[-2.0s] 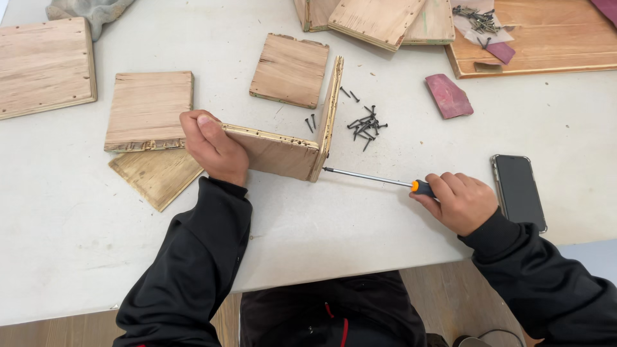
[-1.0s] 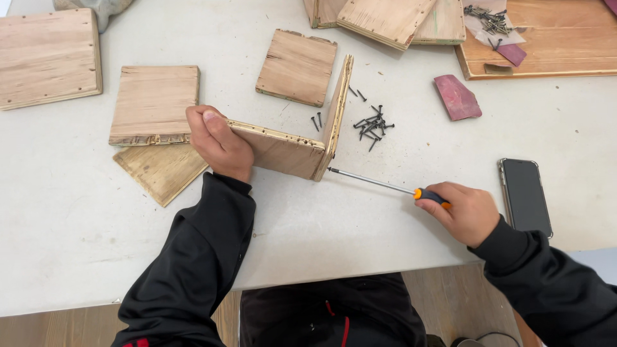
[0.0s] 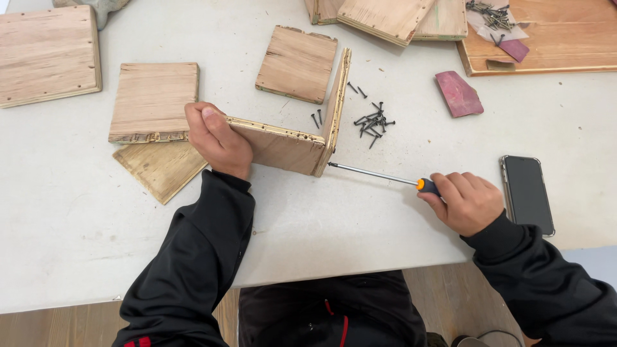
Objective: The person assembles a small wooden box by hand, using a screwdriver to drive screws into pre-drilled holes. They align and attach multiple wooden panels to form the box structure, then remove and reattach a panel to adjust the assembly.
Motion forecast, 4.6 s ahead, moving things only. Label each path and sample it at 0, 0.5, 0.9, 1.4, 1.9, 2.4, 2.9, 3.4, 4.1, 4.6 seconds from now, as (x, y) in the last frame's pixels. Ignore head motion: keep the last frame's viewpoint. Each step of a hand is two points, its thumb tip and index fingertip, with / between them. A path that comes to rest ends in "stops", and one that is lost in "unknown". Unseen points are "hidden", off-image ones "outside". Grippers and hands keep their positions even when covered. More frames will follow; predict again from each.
screwdriver with black and orange handle: (415, 183) (410, 195) (411, 187) (414, 183) (408, 195) (410, 192) (409, 179) (408, 189) (407, 191) (408, 182)
right hand: (424, 194)/(437, 175) (421, 202)/(414, 221) (420, 194)/(428, 181) (424, 193)/(435, 173) (416, 216)/(414, 210) (417, 196)/(421, 215) (419, 189)/(427, 170) (412, 199)/(421, 183) (417, 185)/(420, 213) (411, 194)/(424, 177)

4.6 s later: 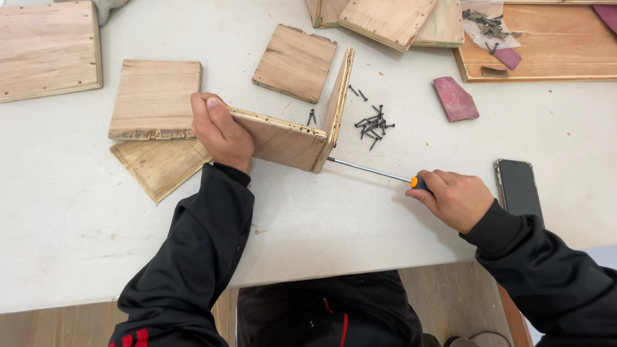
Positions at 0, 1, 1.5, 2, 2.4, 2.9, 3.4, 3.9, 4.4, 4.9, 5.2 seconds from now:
screwdriver with black and orange handle: (410, 180) (427, 154) (437, 145) (432, 147) stops
L-shaped pair of joined plywood panels: (317, 137) (335, 133) (359, 130) (360, 128) (360, 128) (350, 122) (355, 115) (367, 110) (371, 95) (375, 90) (376, 92)
plywood panel with green-flecked edge: (155, 98) (155, 98) (155, 98) (160, 94) (160, 94) (206, 84) (240, 86) (231, 102) (247, 115) (260, 119) (253, 119)
left hand: (209, 102)/(222, 111) (221, 112)/(235, 123) (223, 112)/(260, 121) (182, 94)/(120, 92) (178, 105)/(116, 91) (174, 96)/(158, 71) (247, 105)/(247, 78) (243, 107)/(242, 84) (277, 128)/(278, 113) (292, 139)/(293, 124) (289, 139)/(285, 122)
right hand: (411, 193)/(423, 177) (432, 166)/(443, 155) (446, 156)/(453, 148) (439, 158)/(448, 149) (381, 155)/(399, 125) (337, 132)/(352, 114) (342, 127)/(355, 109) (378, 112)/(370, 98) (365, 114)/(377, 83) (356, 119)/(376, 86) (386, 104)/(402, 77)

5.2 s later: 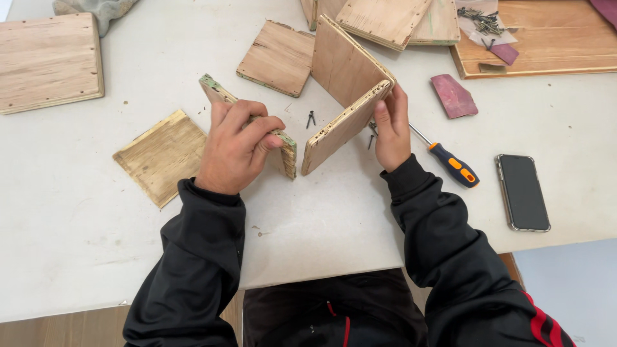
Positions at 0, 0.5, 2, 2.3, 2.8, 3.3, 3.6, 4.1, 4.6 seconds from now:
L-shaped pair of joined plywood panels: (372, 92) (373, 88) (364, 88) (367, 87) (373, 87) (371, 88) (372, 87) (339, 81) (310, 85)
plywood panel with green-flecked edge: (250, 123) (267, 126) (302, 154) (305, 152) (302, 155) (297, 162) (298, 162) (304, 171) (320, 185)
left hand: (286, 141)/(282, 124) (307, 164)/(303, 128) (353, 181)/(351, 156) (356, 180)/(361, 154) (355, 178)/(361, 153) (295, 163)/(287, 112) (242, 76)/(231, 51) (254, 82)/(258, 75) (226, 116)/(225, 112)
right hand: (382, 103)/(397, 75) (387, 94)/(374, 80) (380, 86)/(371, 74) (375, 115)/(385, 80) (345, 187)/(345, 132) (328, 186)/(345, 136) (330, 186)/(348, 141) (340, 191)/(343, 134) (360, 177)/(360, 115)

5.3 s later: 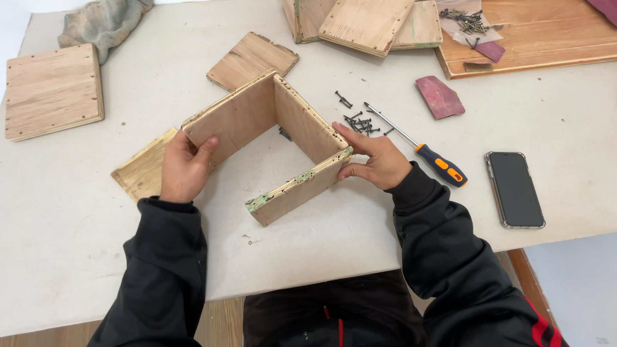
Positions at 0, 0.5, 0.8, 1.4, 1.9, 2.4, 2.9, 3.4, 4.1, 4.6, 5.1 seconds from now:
L-shaped pair of joined plywood panels: (275, 98) (271, 99) (260, 90) (261, 92) (260, 92) (261, 91) stops
black screw: (389, 131) (389, 131) (389, 131) (389, 131) (389, 131) (389, 131) (389, 131) (388, 132) (375, 135) (356, 158) (355, 164)
left hand: (216, 136)/(208, 128) (217, 135)/(190, 116) (316, 139)/(315, 110) (339, 142)/(339, 124) (339, 140)/(338, 126) (349, 145)/(335, 137) (343, 146)/(332, 135) stops
right hand: (338, 179)/(334, 121) (336, 174)/(336, 154) (337, 172)/(340, 157) (337, 170)/(342, 162) (338, 171)/(341, 162) (338, 170)/(341, 162) (338, 170)/(341, 162) (398, 136)/(393, 128) (375, 136)/(374, 130) (361, 161)/(361, 155) (358, 170)/(360, 164)

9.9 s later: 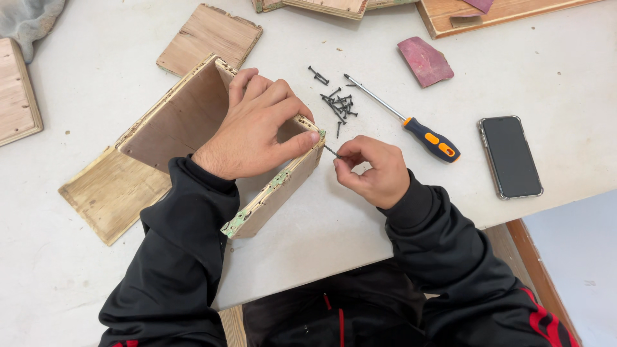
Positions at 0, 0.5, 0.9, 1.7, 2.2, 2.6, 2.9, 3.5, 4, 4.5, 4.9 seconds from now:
right hand: (338, 163)/(340, 161) (332, 165)/(339, 160) (332, 166)/(340, 160) (334, 163)/(342, 160) (333, 164)/(341, 160) (334, 164)/(342, 161) (333, 163)/(341, 161) (338, 154)/(331, 159) (337, 156)/(331, 165) (338, 156)/(333, 168) (341, 151)/(323, 157)

